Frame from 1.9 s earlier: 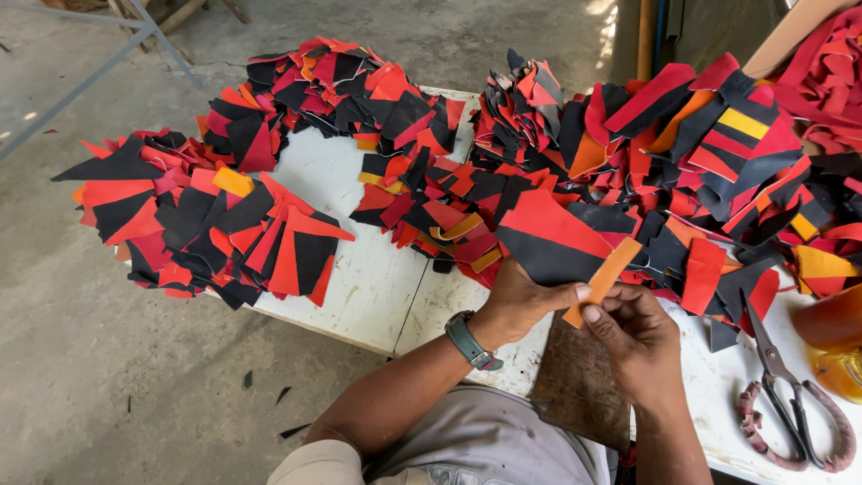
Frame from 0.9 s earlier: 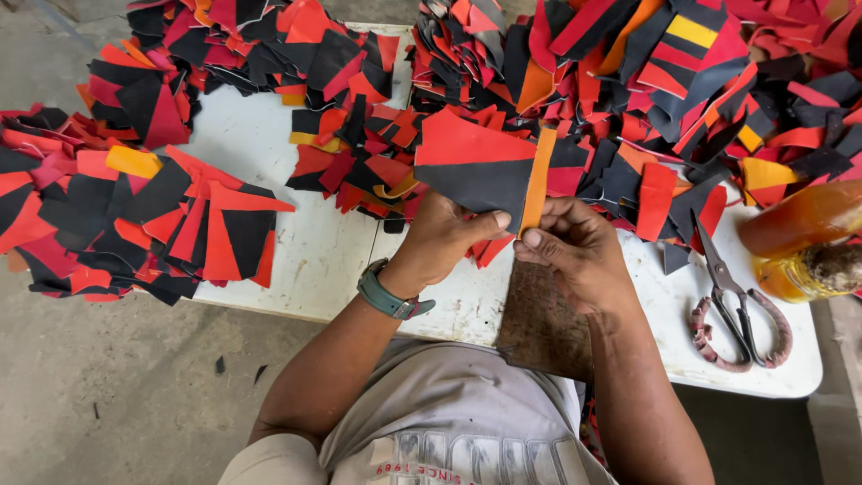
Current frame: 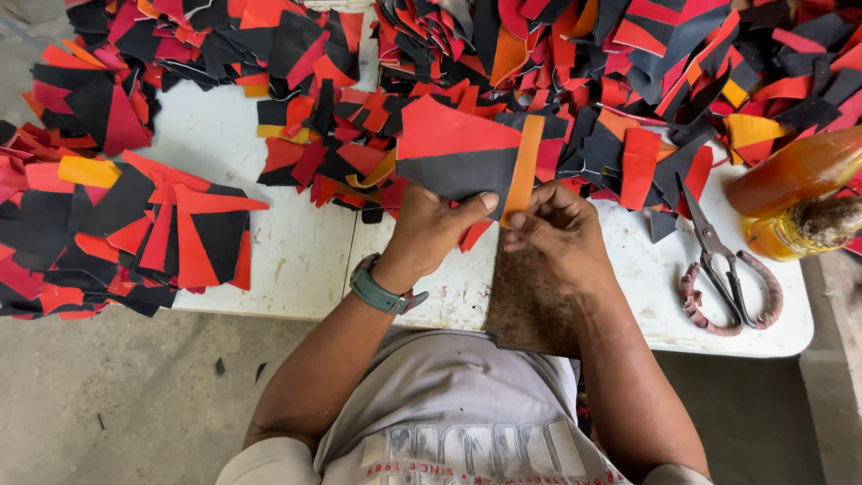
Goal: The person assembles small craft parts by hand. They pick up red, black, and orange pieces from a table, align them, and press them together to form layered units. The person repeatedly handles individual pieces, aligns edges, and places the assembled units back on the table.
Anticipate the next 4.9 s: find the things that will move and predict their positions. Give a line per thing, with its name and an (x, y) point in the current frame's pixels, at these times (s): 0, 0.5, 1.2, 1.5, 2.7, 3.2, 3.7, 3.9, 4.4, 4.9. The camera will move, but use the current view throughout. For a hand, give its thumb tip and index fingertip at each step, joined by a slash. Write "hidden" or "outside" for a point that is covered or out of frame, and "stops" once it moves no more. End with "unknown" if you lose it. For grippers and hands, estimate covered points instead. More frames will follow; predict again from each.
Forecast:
red and black leather panel: (458, 151) (465, 183) (475, 211) (471, 219) (471, 231) (469, 226) (471, 223) (470, 223) (473, 223) (467, 232)
orange leather strip: (523, 170) (519, 166) (511, 212) (510, 217) (509, 241) (506, 222) (510, 218) (507, 220) (508, 225) (498, 233)
left hand: (489, 200)/(491, 186) (494, 211)/(488, 192) (490, 223)/(491, 186) (486, 220)/(497, 185) (499, 209)/(498, 196) (487, 207)/(489, 178) (488, 206)/(482, 162) (484, 205)/(481, 160) (490, 205)/(489, 172) (492, 214)/(487, 192)
right hand: (517, 217)/(525, 208) (507, 207)/(519, 212) (514, 225)/(519, 216) (520, 211)/(517, 199) (541, 220)/(544, 208) (518, 209)/(520, 192) (512, 207)/(520, 194) (505, 208)/(515, 194) (504, 208)/(518, 202) (502, 219)/(511, 212)

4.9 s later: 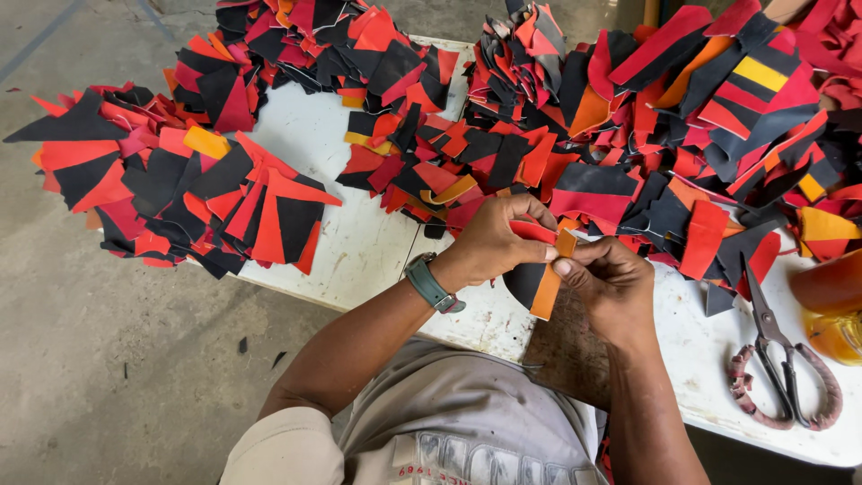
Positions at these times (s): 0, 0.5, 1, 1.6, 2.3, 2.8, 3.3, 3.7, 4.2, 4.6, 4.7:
red and black leather panel: (525, 267) (521, 264) (522, 268) (527, 274) (529, 259) (534, 261) (538, 260) (540, 257) (570, 293) (573, 315) (591, 314)
orange leather strip: (554, 275) (548, 275) (553, 275) (552, 275) (556, 277) (569, 268) (574, 256) (565, 253) (604, 297) (616, 302) (615, 298)
left hand: (554, 255)/(552, 234) (552, 249)/(553, 236) (544, 241)/(551, 243) (544, 246)/(544, 244) (553, 253)/(553, 242) (560, 256)/(561, 250) (556, 253)/(562, 233) (555, 253)/(555, 239) (575, 277)/(578, 270) (581, 293)/(580, 276) (579, 330)/(570, 311)
right hand: (561, 263)/(570, 258) (571, 254)/(581, 246) (572, 252)/(578, 240) (563, 253)/(574, 246) (567, 255)/(572, 248) (581, 252)/(584, 244) (582, 250)/(575, 236) (567, 264)/(572, 265) (605, 278)/(611, 282) (602, 343)/(612, 311) (593, 343)/(605, 305)

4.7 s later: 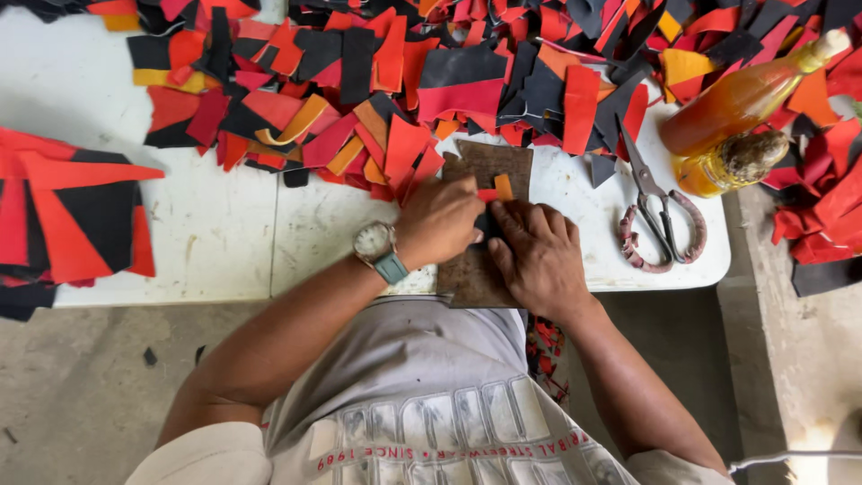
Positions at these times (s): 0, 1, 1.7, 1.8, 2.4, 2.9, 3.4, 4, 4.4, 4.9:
orange leather strip: (504, 193) hidden (504, 196) (505, 194) (506, 187) (511, 200) (515, 213) hidden hidden hidden
left hand: (478, 235)/(465, 218) (481, 236)/(489, 201) (480, 235)/(490, 199) (481, 237)/(491, 203) (481, 238)/(492, 203) (483, 236)/(485, 210) stops
right hand: (492, 245)/(496, 203) (497, 216)/(494, 178) (505, 262)/(500, 217) (504, 248)/(503, 206) (501, 236)/(502, 195) (493, 219)/(501, 182) (538, 263)/(530, 235) (502, 220)/(503, 179) (498, 229)/(503, 181) (497, 226)/(503, 180)

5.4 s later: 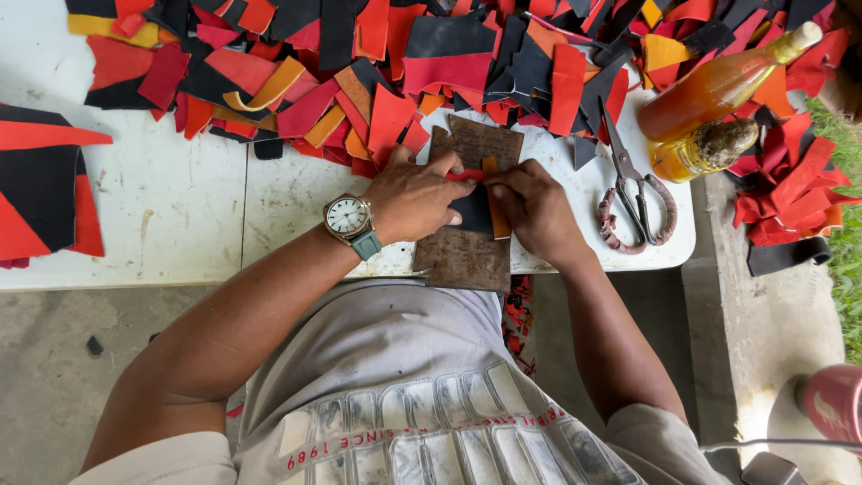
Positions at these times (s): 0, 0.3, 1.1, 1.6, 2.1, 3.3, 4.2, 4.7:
orange leather strip: (496, 198) (497, 207) (496, 206) (495, 199) (493, 193) (481, 165) (490, 180) (490, 176)
right hand: (499, 191)/(494, 184) (496, 168)/(496, 165) (498, 185)/(497, 184) (502, 187)/(499, 166) (499, 236)/(490, 211) (477, 204)/(480, 162) (494, 209)/(489, 189) (496, 221)/(486, 187)

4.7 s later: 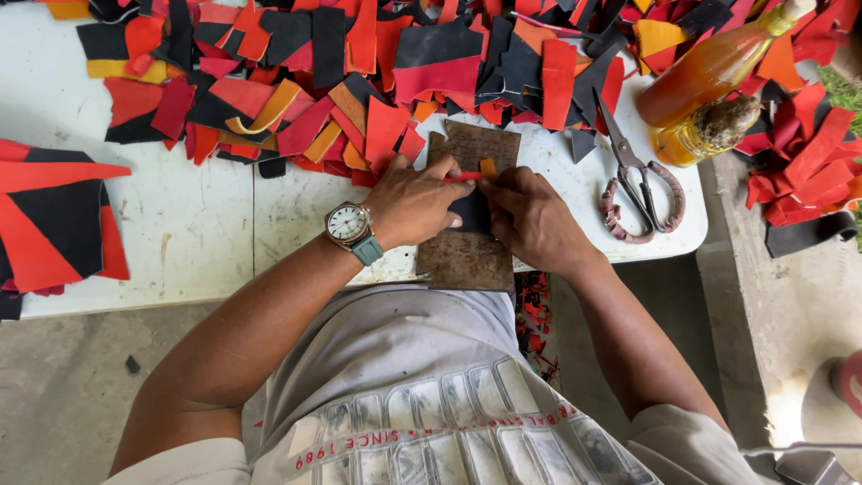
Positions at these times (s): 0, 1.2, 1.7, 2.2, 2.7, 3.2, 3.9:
red and black leather panel: (469, 203) (471, 205) (471, 206) (471, 207) (467, 207) (450, 188) (442, 171)
orange leather strip: (489, 175) (494, 200) (495, 200) (494, 200) (493, 201) (484, 156) (457, 110)
worn brown rectangular board: (470, 209) (470, 209) (470, 209) (470, 209) (470, 209) (480, 181) (497, 216)
left hand: (454, 226)/(464, 192) (466, 220)/(470, 196) (466, 221)/(469, 196) (465, 222)/(468, 195) (463, 220)/(460, 171) (451, 170)/(434, 151) (427, 151)/(412, 141)
right hand: (497, 220)/(485, 187) (500, 212)/(492, 207) (497, 207)/(491, 209) (526, 223)/(487, 196) (524, 259)/(506, 253) (540, 216)/(543, 181) (548, 169)/(531, 123)

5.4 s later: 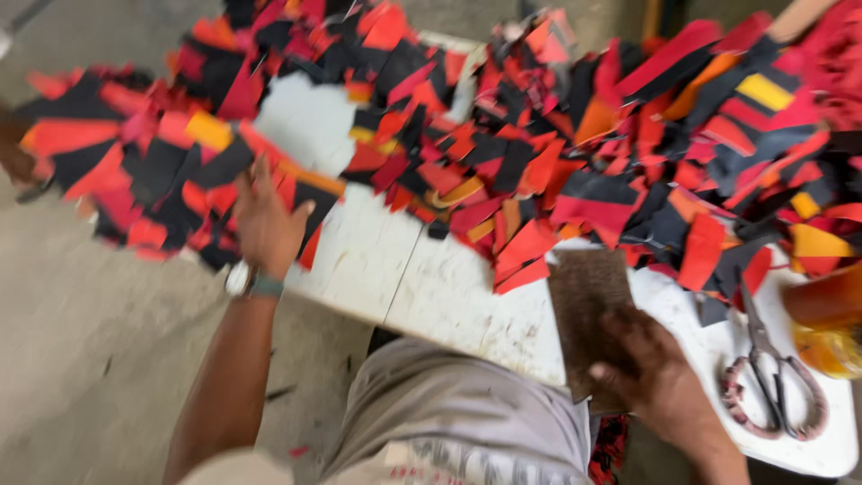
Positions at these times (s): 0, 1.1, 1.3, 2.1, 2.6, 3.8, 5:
red and black leather panel: (304, 213) (303, 208) (303, 208) (303, 208) (303, 208) (303, 208) (385, 123)
orange leather strip: (312, 179) (317, 174) (317, 174) (317, 174) (317, 174) (317, 174) (368, 90)
worn brown rectangular board: (593, 323) (579, 300) (578, 302) (587, 303) (588, 314) (597, 315) (598, 303)
left hand: (310, 200)/(257, 152) (518, 328)/(517, 309) (519, 330)/(516, 312) (554, 373)/(573, 356) (551, 373)/(572, 356) (547, 349)/(551, 341) (361, 106)/(362, 97)
right hand: (593, 361)/(608, 308) (577, 315)/(593, 289) (579, 314)/(595, 292) (584, 318)/(581, 301) (592, 335)/(589, 305) (595, 321)/(601, 313) (468, 251)/(470, 207)

